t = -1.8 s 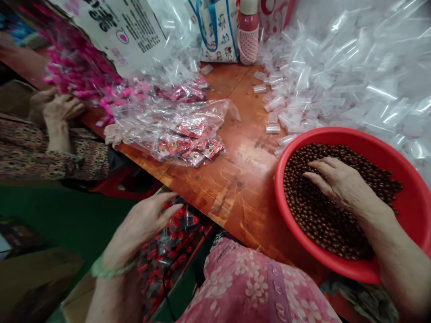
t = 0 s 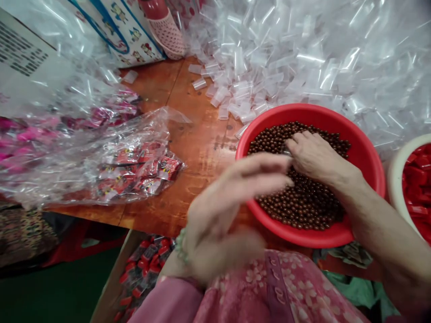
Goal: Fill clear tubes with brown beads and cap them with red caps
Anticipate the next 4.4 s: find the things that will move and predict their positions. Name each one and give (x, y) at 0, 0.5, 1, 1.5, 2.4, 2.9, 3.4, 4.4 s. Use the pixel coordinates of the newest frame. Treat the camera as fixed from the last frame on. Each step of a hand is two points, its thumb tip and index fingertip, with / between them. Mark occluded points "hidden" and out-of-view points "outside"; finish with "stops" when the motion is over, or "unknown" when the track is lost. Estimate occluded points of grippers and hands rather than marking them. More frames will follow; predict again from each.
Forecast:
clear plastic tube: (288, 155) (286, 155) (284, 154) (298, 159) (285, 151) (285, 156) (285, 162) (290, 170)
right hand: (285, 153)/(284, 153) (277, 169)/(274, 169) (281, 168)/(267, 149) (296, 170)/(275, 144) (289, 160)/(293, 148) (287, 165)/(297, 159) (291, 172)/(301, 167) (289, 180)/(301, 171)

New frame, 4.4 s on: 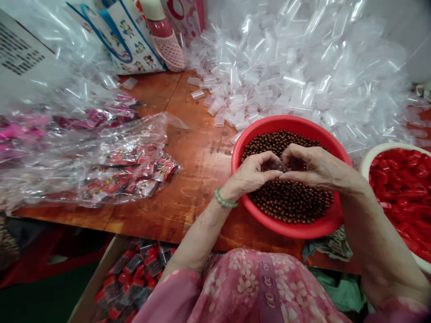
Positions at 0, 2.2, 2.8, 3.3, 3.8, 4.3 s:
clear plastic tube: (279, 167) (272, 159) (270, 164) (273, 163) (267, 158) (258, 156)
red cap: hidden (429, 169) (291, 159) (301, 160) (294, 141) (277, 139)
left hand: (284, 176)/(280, 170) (281, 175)/(284, 153) (283, 173)/(282, 165) (284, 171)/(285, 163) (289, 167)/(272, 161) (283, 160)/(265, 158)
right hand: (279, 175)/(288, 169) (409, 163)/(404, 176) (276, 174)/(277, 168) (284, 171)/(292, 169) (288, 141)/(283, 139) (268, 145)/(274, 138)

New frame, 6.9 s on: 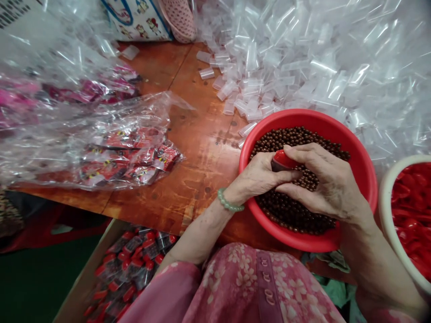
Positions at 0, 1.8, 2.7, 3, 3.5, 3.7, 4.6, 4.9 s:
red cap: (285, 159) (276, 152) hidden hidden hidden hidden hidden hidden
clear plastic tube: hidden hidden hidden hidden hidden hidden (235, 137) (226, 124)
clear plastic tube: hidden hidden hidden hidden hidden hidden (233, 151) (227, 144)
left hand: (309, 177)/(293, 179) (284, 132)/(280, 152) unknown
right hand: (279, 185)/(280, 157) (268, 169)/(271, 141) (283, 166)/(286, 159) (285, 166)/(286, 160) (284, 168)/(285, 164) (284, 168)/(285, 165) (284, 170)/(285, 170) (284, 170)/(284, 169)

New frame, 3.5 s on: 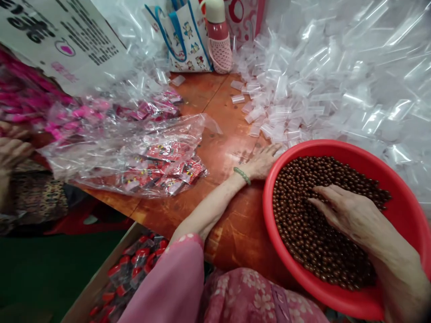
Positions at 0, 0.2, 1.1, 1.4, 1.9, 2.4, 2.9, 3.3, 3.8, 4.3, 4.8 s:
clear plastic tube: hidden hidden hidden hidden (277, 182) (298, 202) (293, 202) (291, 201) (289, 200) (296, 205) (307, 203)
clear plastic tube: hidden hidden hidden (251, 142) (271, 161) (308, 174) (312, 173) (309, 173) (308, 168) stops
clear plastic tube: hidden hidden (260, 159) (252, 146) stops
left hand: (281, 170)/(287, 155) (274, 161)/(279, 150) (256, 159)/(254, 147) (248, 148)/(250, 142) (288, 164)/(282, 156) (323, 184)/(315, 172) (320, 176)/(315, 175) (317, 173)/(312, 171) (313, 168)/(311, 166) (310, 166)/(312, 164) (316, 175)/(304, 147)
right hand: (311, 199)/(312, 194) (312, 199)/(312, 194) (311, 201)/(311, 199) (311, 201)/(310, 199) (312, 202)/(309, 185) (311, 206)/(298, 195) (294, 205)/(289, 190) (304, 211)/(289, 193) (299, 206)/(292, 201) (298, 215)/(294, 204) (304, 209)/(299, 206)

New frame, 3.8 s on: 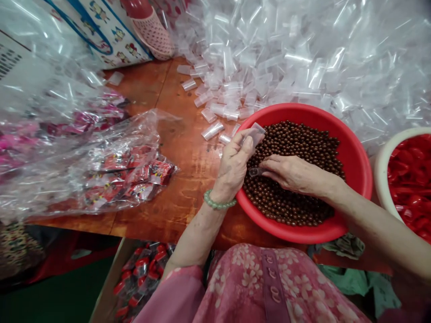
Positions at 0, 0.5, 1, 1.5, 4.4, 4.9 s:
clear plastic tube: (255, 171) (262, 174) (267, 168) (273, 161) (290, 158) (301, 167)
left hand: (255, 134)/(258, 133) (251, 132)/(258, 131) (255, 138)/(247, 116) (257, 138)/(248, 123) (306, 172)/(301, 160) (314, 180)/(310, 167)
right hand: (262, 173)/(258, 171) (265, 182)/(261, 173) (272, 175)/(267, 174) (272, 177)/(266, 158) (389, 200)/(397, 203) (398, 189)/(408, 184)

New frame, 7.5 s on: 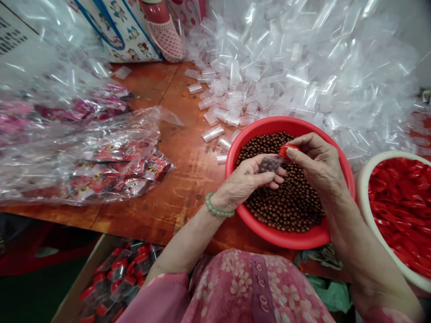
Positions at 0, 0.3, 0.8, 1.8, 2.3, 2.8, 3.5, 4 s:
clear plastic tube: (270, 164) (269, 165) (269, 173) (275, 178) (272, 173) (270, 169) (266, 168) (264, 166)
red cap: (288, 151) (289, 158) (293, 173) (316, 180) (287, 160) (281, 157) (276, 158) (268, 158)
left hand: (283, 175)/(283, 160) (282, 173)/(281, 161) (289, 189)/(280, 178) (284, 192)/(284, 185) (287, 184)/(284, 179) (289, 180)/(281, 175) (288, 176)/(278, 174) (280, 169)/(274, 172)
right hand: (283, 152)/(290, 148) (287, 156)/(281, 152) (277, 180)/(278, 178) (295, 189)/(303, 187) (283, 156)/(272, 155) (275, 158)/(280, 151) (271, 170)/(273, 148) (256, 189)/(266, 146)

